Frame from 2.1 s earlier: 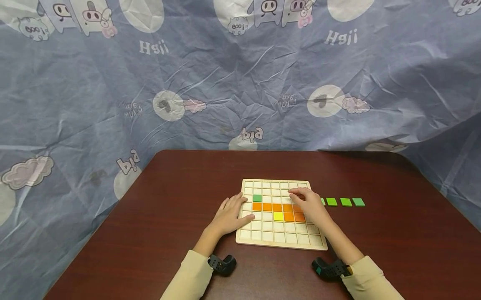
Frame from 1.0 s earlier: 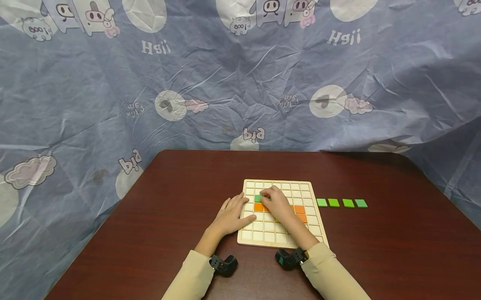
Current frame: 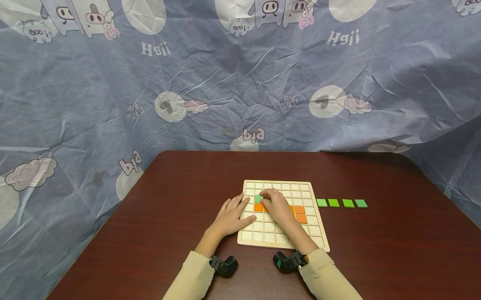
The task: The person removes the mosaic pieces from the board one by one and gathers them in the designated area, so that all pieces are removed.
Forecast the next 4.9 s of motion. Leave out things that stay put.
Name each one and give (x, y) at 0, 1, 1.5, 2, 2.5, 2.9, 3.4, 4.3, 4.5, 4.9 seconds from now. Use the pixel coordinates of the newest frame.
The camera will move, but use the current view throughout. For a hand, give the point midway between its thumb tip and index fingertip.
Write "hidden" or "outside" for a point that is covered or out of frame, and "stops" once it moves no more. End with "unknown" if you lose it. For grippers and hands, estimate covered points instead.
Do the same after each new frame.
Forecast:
green square tile: (259, 199) (259, 197) (264, 194) (292, 194) (333, 194) (359, 194) (374, 199) stops
right hand: (265, 198) (265, 196) (268, 192) (295, 193) (337, 189) (365, 190) (379, 194) (380, 198) stops

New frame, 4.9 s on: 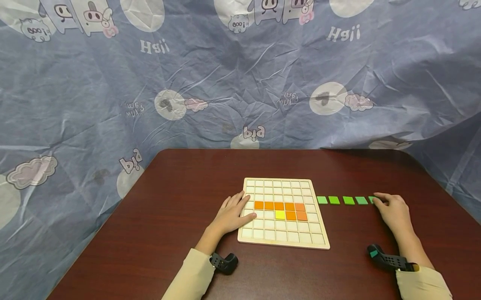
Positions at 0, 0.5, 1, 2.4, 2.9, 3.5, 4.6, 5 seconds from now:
light orange square tile: (300, 207) (300, 207) (300, 207) (300, 206) (301, 206) (312, 206) (326, 210) (326, 210)
right hand: (381, 197) (374, 188) (332, 186) (307, 206) (307, 206) (315, 204) (330, 209) (329, 206)

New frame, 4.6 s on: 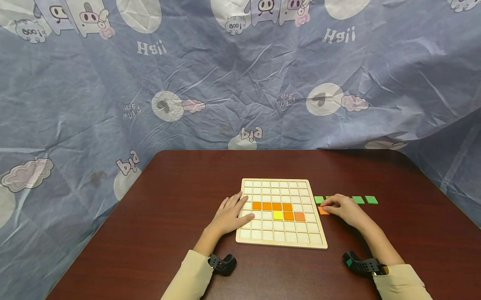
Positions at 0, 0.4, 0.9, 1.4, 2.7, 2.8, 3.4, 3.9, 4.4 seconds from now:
orange square tile: (287, 207) (287, 207) (287, 207) (287, 207) (288, 207) (289, 207) (291, 206) (312, 197) (332, 204)
right hand: (327, 208) (326, 206) (312, 200) (298, 202) (296, 206) (296, 207) (297, 205) (315, 195) (336, 200)

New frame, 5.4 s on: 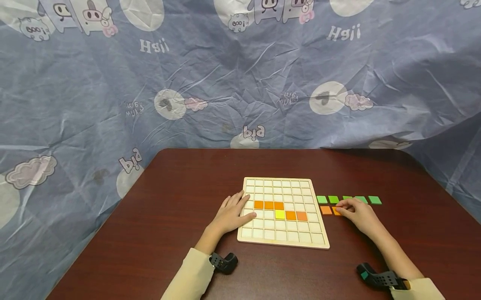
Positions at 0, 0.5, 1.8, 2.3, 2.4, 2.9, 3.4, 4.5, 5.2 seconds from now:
orange square tile: (279, 206) (279, 206) (279, 206) (279, 206) (278, 205) (278, 205) (279, 205) (305, 203) (343, 203)
right hand: (341, 209) (341, 209) (304, 199) (283, 203) (283, 203) (283, 204) (283, 205) (308, 201) (345, 200)

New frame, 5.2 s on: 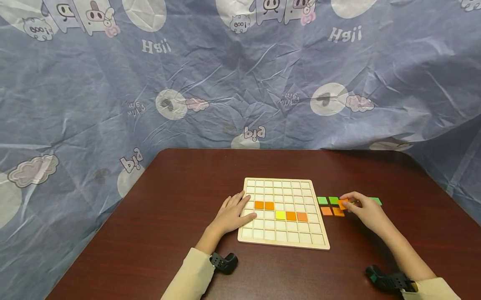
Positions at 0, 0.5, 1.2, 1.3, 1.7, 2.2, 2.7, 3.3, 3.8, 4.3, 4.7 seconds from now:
orange square tile: (343, 204) (353, 210) stops
right hand: (346, 201) (355, 208) (357, 208) (357, 209) (358, 211) (361, 206) (357, 201) (307, 204) (275, 205) (269, 205) (269, 205)

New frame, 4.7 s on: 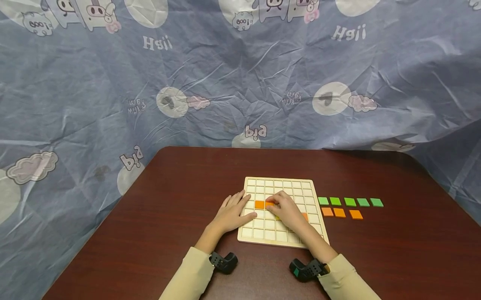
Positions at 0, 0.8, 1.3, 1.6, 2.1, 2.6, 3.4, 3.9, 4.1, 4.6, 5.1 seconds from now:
orange square tile: (269, 205) (270, 204) (270, 204) (270, 204) (271, 197) (287, 187) (341, 196) (368, 204) (371, 208) stops
right hand: (270, 205) (271, 205) (271, 205) (271, 205) (273, 196) (289, 186) (344, 193) (371, 202) (374, 206) stops

